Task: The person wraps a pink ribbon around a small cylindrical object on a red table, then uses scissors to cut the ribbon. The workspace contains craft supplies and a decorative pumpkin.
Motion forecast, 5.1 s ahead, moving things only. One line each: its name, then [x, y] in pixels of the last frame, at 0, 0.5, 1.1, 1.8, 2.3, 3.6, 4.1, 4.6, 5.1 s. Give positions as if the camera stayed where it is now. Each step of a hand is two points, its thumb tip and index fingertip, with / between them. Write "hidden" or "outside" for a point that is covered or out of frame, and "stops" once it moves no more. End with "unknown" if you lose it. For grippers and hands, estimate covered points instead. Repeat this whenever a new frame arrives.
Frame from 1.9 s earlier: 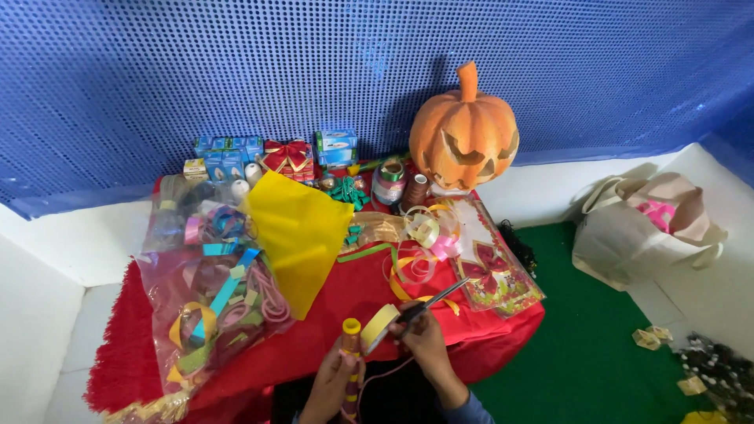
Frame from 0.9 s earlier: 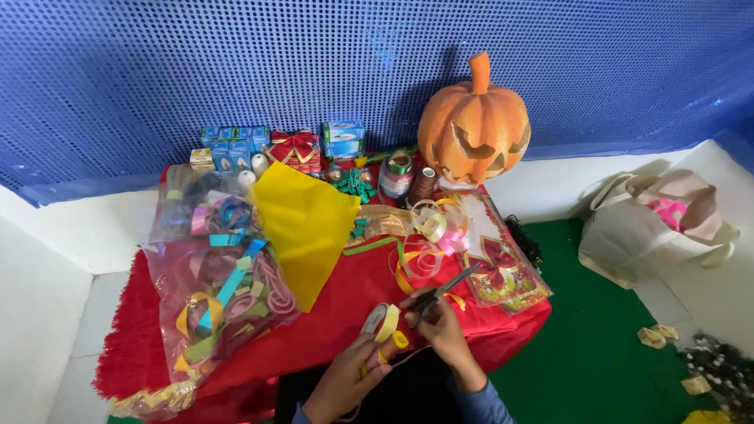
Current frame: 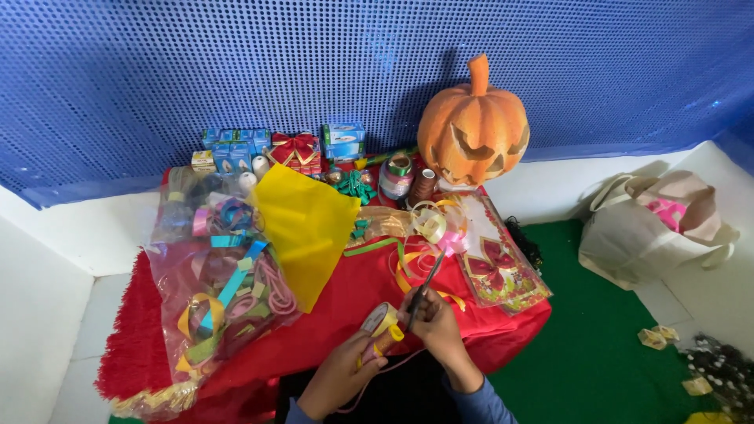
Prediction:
black-handled scissors: [422, 290] [423, 281] [437, 303] [435, 353] [429, 358] [418, 347] stops
yellow-tipped tube with pink ribbon: [382, 344] [384, 342] [380, 319] [392, 342] [392, 355] [379, 343] stops
left hand: [386, 357]/[389, 334] [388, 355]/[390, 326] [382, 327]/[369, 341] [395, 359]/[389, 354] [393, 370]/[389, 366] [382, 356]/[387, 328] stops
right hand: [396, 314]/[406, 304] [399, 314]/[406, 299] [432, 334]/[431, 325] [440, 389]/[430, 365] [429, 390]/[420, 365] [420, 383]/[415, 362] [419, 379]/[414, 359] [415, 377]/[410, 356] [413, 376]/[409, 358]

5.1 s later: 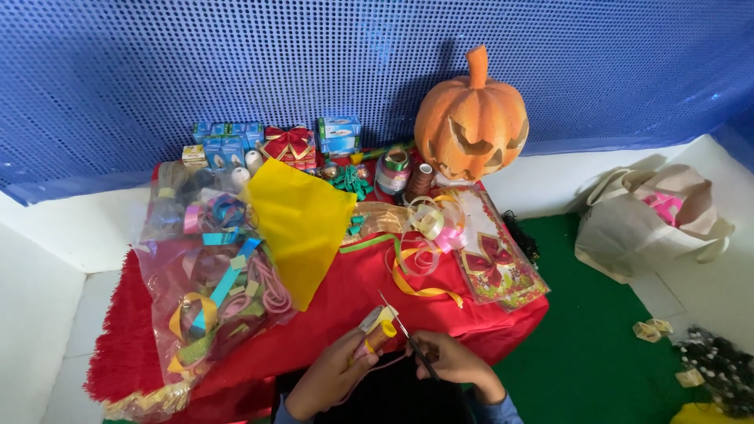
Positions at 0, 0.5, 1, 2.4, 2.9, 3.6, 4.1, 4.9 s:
black-handled scissors: [411, 340] [415, 340] [416, 341] [415, 342] [415, 342] [429, 316] [421, 317] [423, 314]
roll of yellowish tape: [375, 320] [376, 320] [376, 320] [374, 321] [374, 320] [369, 323] [366, 316] [355, 312]
yellow-tipped tube with pink ribbon: [375, 339] [377, 335] [378, 333] [374, 332] [374, 332] [368, 331] [363, 329] [353, 329]
left hand: [379, 353]/[382, 330] [379, 349]/[378, 343] [380, 346]/[378, 341] [376, 344]/[379, 334] [376, 344]/[380, 335] [374, 341]/[367, 347] [366, 341]/[359, 349] [355, 340]/[346, 350]
right hand: [410, 374]/[407, 356] [416, 374]/[411, 357] [419, 375]/[416, 360] [420, 372]/[416, 366] [423, 372]/[417, 365] [426, 347]/[429, 336] [440, 333]/[437, 316] [388, 305]/[386, 297]

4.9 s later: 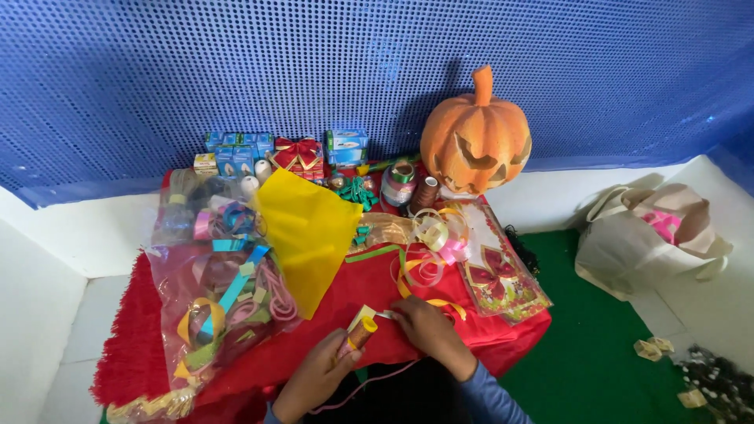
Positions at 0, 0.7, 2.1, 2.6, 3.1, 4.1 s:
black-handled scissors: [422, 323] [422, 323] [428, 283] [440, 289] stops
small piece of tape: [385, 314] [383, 313] hidden [387, 303] [403, 310] [421, 311]
left hand: [360, 348]/[350, 358] [361, 347]/[354, 356] [363, 346]/[366, 335] [363, 346]/[358, 353] [369, 355]/[368, 348] [366, 353]/[360, 355]
right hand: [392, 314]/[390, 306] [390, 311]/[393, 314] [424, 271]/[422, 270] [390, 306]/[388, 305] [405, 309]/[406, 311] [420, 310]/[419, 313]

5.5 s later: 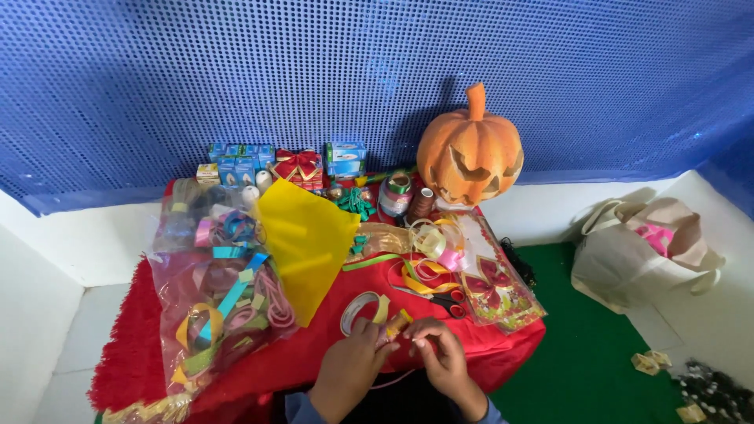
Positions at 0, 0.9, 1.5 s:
left hand: [397, 347]/[380, 331] [402, 345]/[395, 345] [409, 355]/[404, 353]
right hand: [420, 338]/[415, 337] [382, 325]/[380, 325] [382, 324]/[381, 325]

